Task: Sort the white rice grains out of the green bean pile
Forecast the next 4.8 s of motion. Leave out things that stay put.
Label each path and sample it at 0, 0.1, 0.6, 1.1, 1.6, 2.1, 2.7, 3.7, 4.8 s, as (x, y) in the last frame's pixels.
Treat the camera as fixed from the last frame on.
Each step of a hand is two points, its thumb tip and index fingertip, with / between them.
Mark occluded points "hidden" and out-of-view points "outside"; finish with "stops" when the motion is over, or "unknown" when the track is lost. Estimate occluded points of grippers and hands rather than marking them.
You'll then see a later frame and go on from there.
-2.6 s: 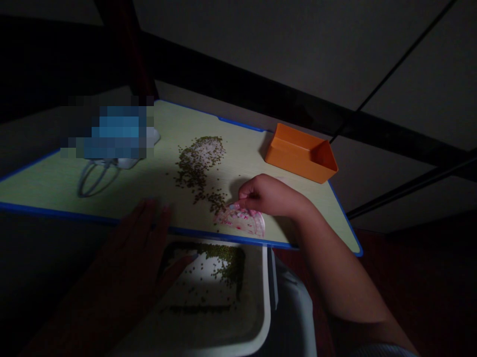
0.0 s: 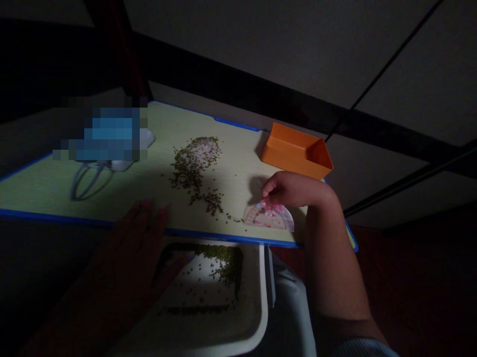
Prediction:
pink plastic protractor: (268, 216) (269, 214) (264, 211) (264, 224) (266, 219) (261, 226) (266, 216) (264, 220) (256, 227)
right hand: (262, 206)/(269, 210) (265, 202)/(269, 208) (265, 199)/(266, 206) (256, 214)/(263, 216) (260, 208)/(267, 212) (256, 215)/(262, 218) (262, 204)/(268, 209) (259, 208)/(266, 212) (253, 217)/(262, 221)

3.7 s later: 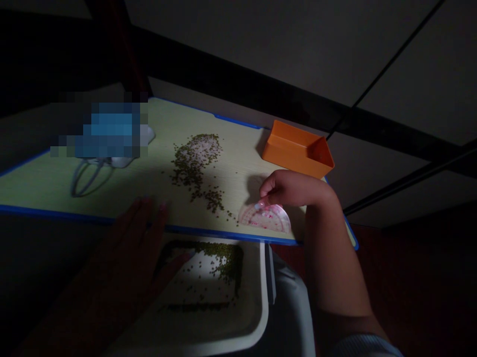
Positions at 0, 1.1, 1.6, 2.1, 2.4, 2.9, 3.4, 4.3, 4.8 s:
pink plastic protractor: (265, 218) (257, 224) (263, 217) (259, 219) (258, 226) (255, 225) (257, 215) (254, 215) (257, 224)
right hand: (260, 206)/(267, 210) (253, 215)/(263, 219) (263, 206)/(269, 213) (260, 205)/(263, 212) (258, 212)/(260, 219) (254, 210)/(261, 216) (265, 200)/(262, 210) (256, 202)/(257, 209) (251, 213)/(257, 218)

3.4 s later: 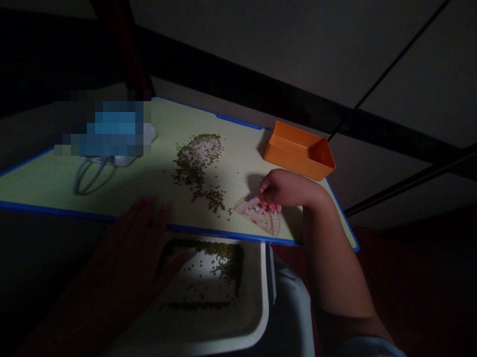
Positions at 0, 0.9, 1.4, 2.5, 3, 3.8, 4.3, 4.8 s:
pink plastic protractor: (259, 215) (256, 215) (258, 224) (254, 220) (254, 222) stops
right hand: (266, 201)/(263, 210) (257, 202)/(259, 209) (253, 213)/(258, 218) stops

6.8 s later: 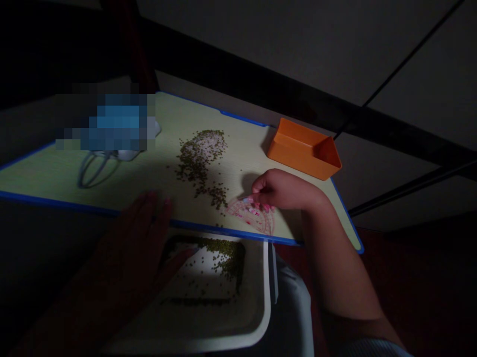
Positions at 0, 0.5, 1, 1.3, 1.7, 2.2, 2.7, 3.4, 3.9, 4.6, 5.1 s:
pink plastic protractor: (253, 214) (248, 221) (249, 215) (250, 215) (247, 217) (246, 219) (245, 220) (243, 222) (236, 221) (246, 215) (259, 201)
right hand: (255, 200)/(257, 208) (247, 206)/(256, 214) (251, 201)/(253, 208) (250, 203)/(254, 210) (247, 202)/(254, 210) (246, 204)/(256, 211) (244, 205)/(255, 211) (243, 206)/(253, 213) (233, 205)/(246, 212) (247, 200)/(252, 208) (269, 188)/(268, 196)

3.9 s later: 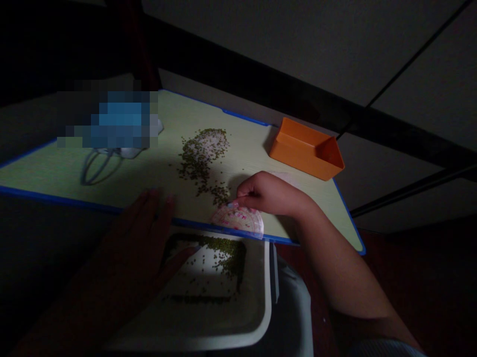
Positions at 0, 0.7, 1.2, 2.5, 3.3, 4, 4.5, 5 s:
pink plastic protractor: (238, 220) (248, 214) (261, 201) (254, 203) (280, 160) (265, 158) (234, 157) (183, 139)
left hand: (189, 250)/(173, 201) (190, 248)/(174, 201) (189, 250)/(173, 201) (189, 250)/(174, 202) (187, 249)/(172, 202) (186, 241)/(170, 202) (193, 246)/(171, 205) (190, 255)/(161, 205)
right hand: (235, 204)/(248, 212) (249, 200)/(254, 207) (271, 187)/(270, 196) (258, 189)/(260, 197) (291, 144)/(290, 156) (275, 146)/(273, 159) (245, 153)/(246, 154) (187, 139)/(194, 140)

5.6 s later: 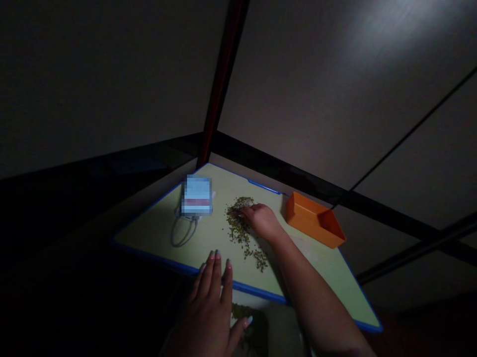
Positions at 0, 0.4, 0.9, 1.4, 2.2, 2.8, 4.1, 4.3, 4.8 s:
pink plastic protractor: (238, 216) (237, 222) (251, 235) (259, 241) (280, 228) (265, 243) (304, 263) (304, 268) (303, 276)
pile of green beans: (244, 239) (243, 241) (246, 245) (248, 246) (252, 248) stops
left hand: (245, 315)/(236, 265) (242, 312)/(236, 267) (240, 312)/(235, 268) (239, 310)/(235, 267) (237, 310)/(232, 265) (235, 308)/(232, 264) (242, 307)/(242, 264) (243, 309)/(239, 263) (239, 306)/(239, 262)
right hand: (242, 216)/(245, 216) (245, 226)/(239, 225) (259, 234)/(253, 236) (266, 236)/(259, 238) (286, 223)/(282, 221) (277, 239)/(267, 235) (308, 253)/(306, 256) (308, 259)/(303, 261) (306, 267)/(301, 270)

